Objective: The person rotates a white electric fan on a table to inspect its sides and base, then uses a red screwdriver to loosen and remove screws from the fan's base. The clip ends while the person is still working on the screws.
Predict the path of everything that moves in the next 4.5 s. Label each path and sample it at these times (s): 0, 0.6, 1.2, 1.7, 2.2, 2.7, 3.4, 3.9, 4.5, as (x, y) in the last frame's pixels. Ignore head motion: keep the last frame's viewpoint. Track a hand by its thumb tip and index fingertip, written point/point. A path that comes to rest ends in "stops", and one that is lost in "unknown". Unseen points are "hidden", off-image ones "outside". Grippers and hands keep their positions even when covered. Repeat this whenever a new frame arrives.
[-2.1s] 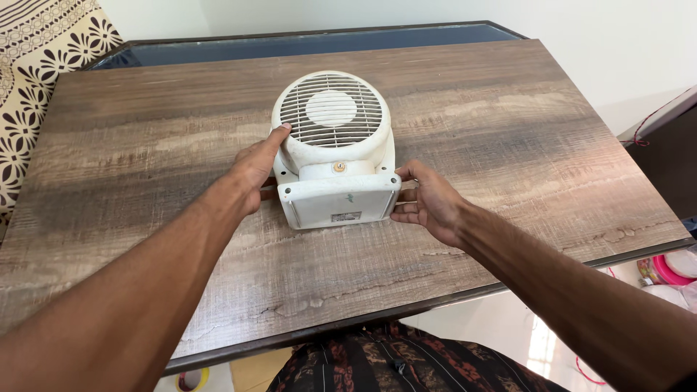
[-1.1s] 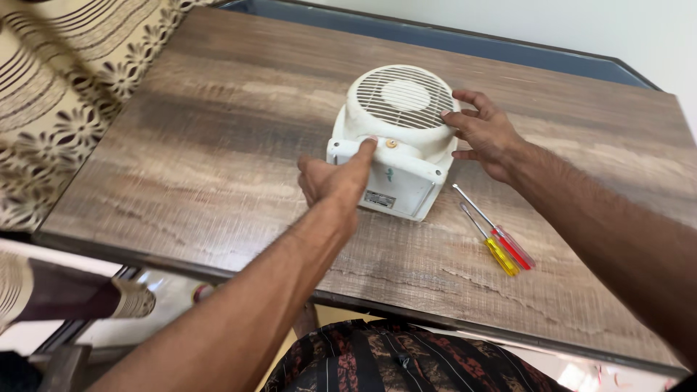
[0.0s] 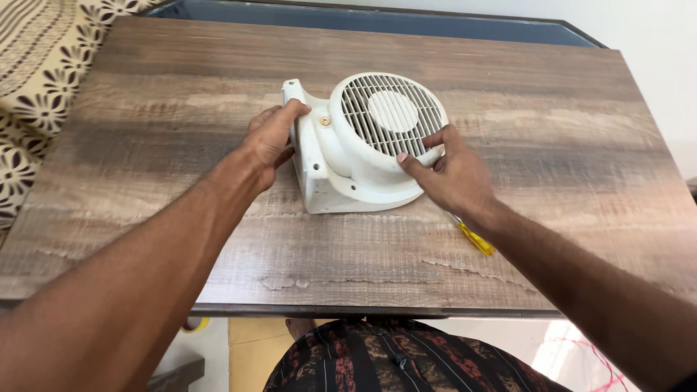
red screwdriver: hidden hidden (465, 210) (474, 201) (460, 128) (396, 116) (368, 141) (361, 146) (363, 144)
left hand: (307, 111)/(300, 112) (308, 106)/(292, 108) (321, 156)/(313, 136) (337, 190)/(331, 170) (323, 171)/(315, 119) (339, 191)/(342, 156) (337, 192)/(342, 167) (350, 186)/(348, 171) (352, 185)/(348, 167)
right hand: (402, 159)/(425, 148) (400, 175)/(429, 158) (468, 215)/(475, 204) (477, 213)/(482, 212) (473, 134)/(469, 124) (401, 112)/(420, 91) (361, 128)/(391, 111) (359, 136)/(371, 115) (364, 136)/(392, 126)

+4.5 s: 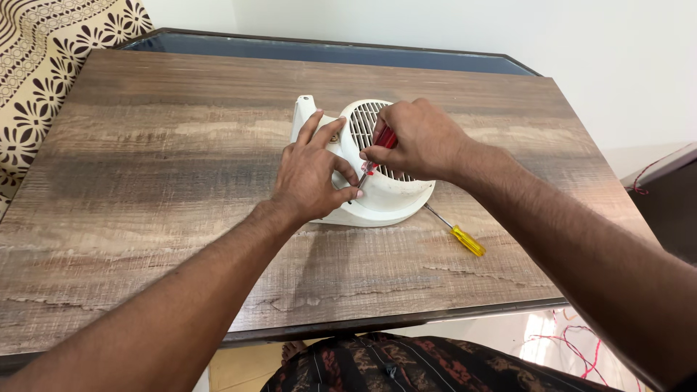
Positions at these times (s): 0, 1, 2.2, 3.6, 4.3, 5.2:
white electric fan: (368, 163) (369, 169) (378, 171) stops
right hand: (369, 156)/(393, 146) (388, 168)/(371, 166) (363, 142)/(377, 125) (382, 148)/(359, 148) (389, 145)/(369, 137) (387, 151)/(367, 151)

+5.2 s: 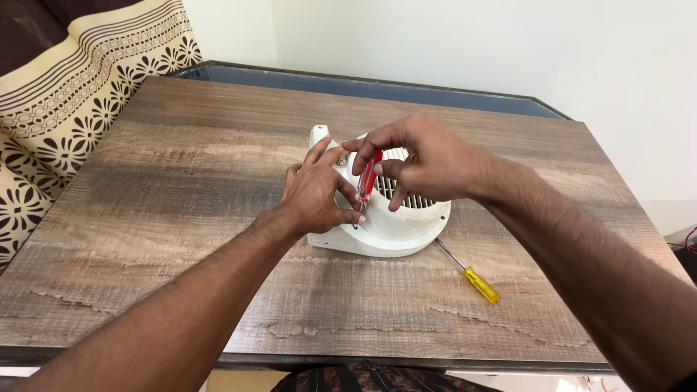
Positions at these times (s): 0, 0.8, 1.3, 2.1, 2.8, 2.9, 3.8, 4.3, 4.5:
white electric fan: (380, 193) (380, 193) (380, 194) (386, 192) (386, 176) (386, 176) (388, 186) stops
red screwdriver: (367, 186) (373, 185) (372, 185) (386, 175) (391, 176) (393, 175) (384, 179) (377, 182) (377, 184)
left hand: (362, 229)/(353, 213) (363, 228)/(356, 212) (364, 227)/(356, 211) (337, 219)/(360, 209) stops
right hand: (382, 175)/(364, 174) (377, 167)/(381, 152) (375, 167)/(374, 150) (399, 155)/(395, 133) (410, 158)/(399, 146) (410, 158)/(399, 146) (394, 163)/(391, 141) (378, 170)/(379, 153) (379, 167)/(376, 151)

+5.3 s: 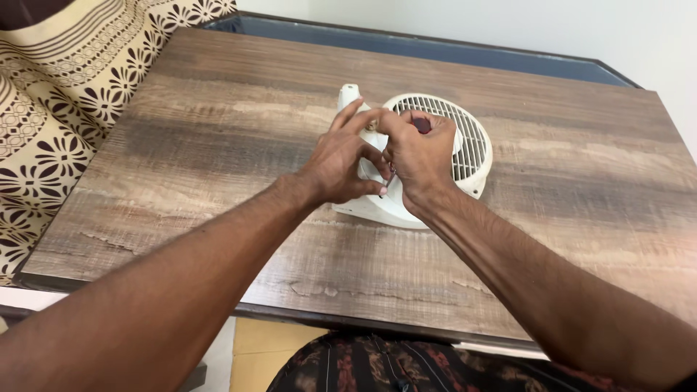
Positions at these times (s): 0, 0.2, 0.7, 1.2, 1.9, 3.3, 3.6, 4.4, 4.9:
left hand: (379, 200)/(383, 180) (379, 201)/(385, 178) (385, 201)/(380, 184) (386, 204)/(385, 183) (389, 200)/(383, 183) (405, 196)/(392, 156) (400, 192)/(389, 176) (400, 198)/(391, 180) (399, 200)/(388, 187)
right hand: (386, 123)/(393, 142) (393, 136)/(417, 140) (405, 114)/(424, 109) (399, 140)/(401, 129) (404, 142)/(393, 125) (411, 133)/(419, 122) (412, 119)/(437, 113) (413, 141)/(418, 130) (422, 150)/(407, 138)

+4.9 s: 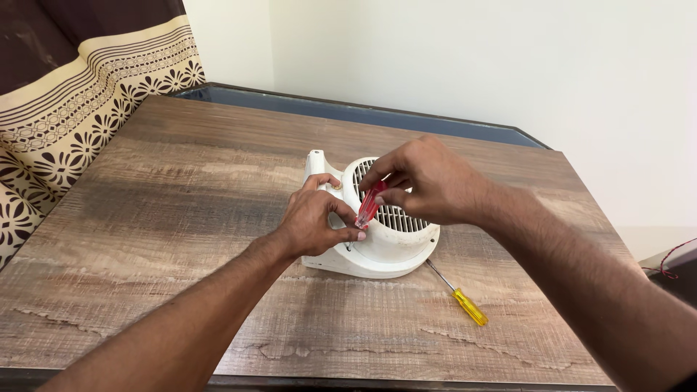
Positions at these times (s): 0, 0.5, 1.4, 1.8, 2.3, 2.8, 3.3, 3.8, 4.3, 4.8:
right hand: (380, 200)/(366, 189) (376, 165)/(404, 181) (390, 193)/(374, 174) (390, 194)/(371, 168) (375, 176)/(397, 178) (373, 188)/(387, 182) (391, 196)/(368, 188) (369, 173)/(383, 161) (385, 193)/(389, 183) (402, 193)/(381, 190)

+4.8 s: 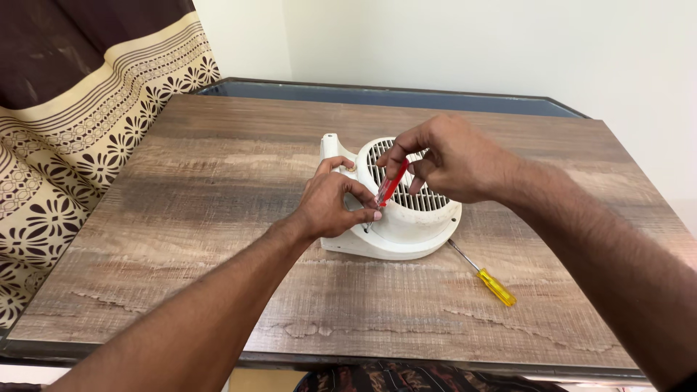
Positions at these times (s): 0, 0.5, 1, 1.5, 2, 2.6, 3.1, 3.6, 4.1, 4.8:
right hand: (411, 171)/(390, 169) (382, 167)/(413, 163) (408, 169)/(380, 165) (372, 169)/(395, 143) (384, 175)/(381, 162) (408, 174)/(375, 152) (385, 170)/(392, 159) (398, 171)/(370, 161) (383, 172)/(378, 154) (375, 149)/(398, 133)

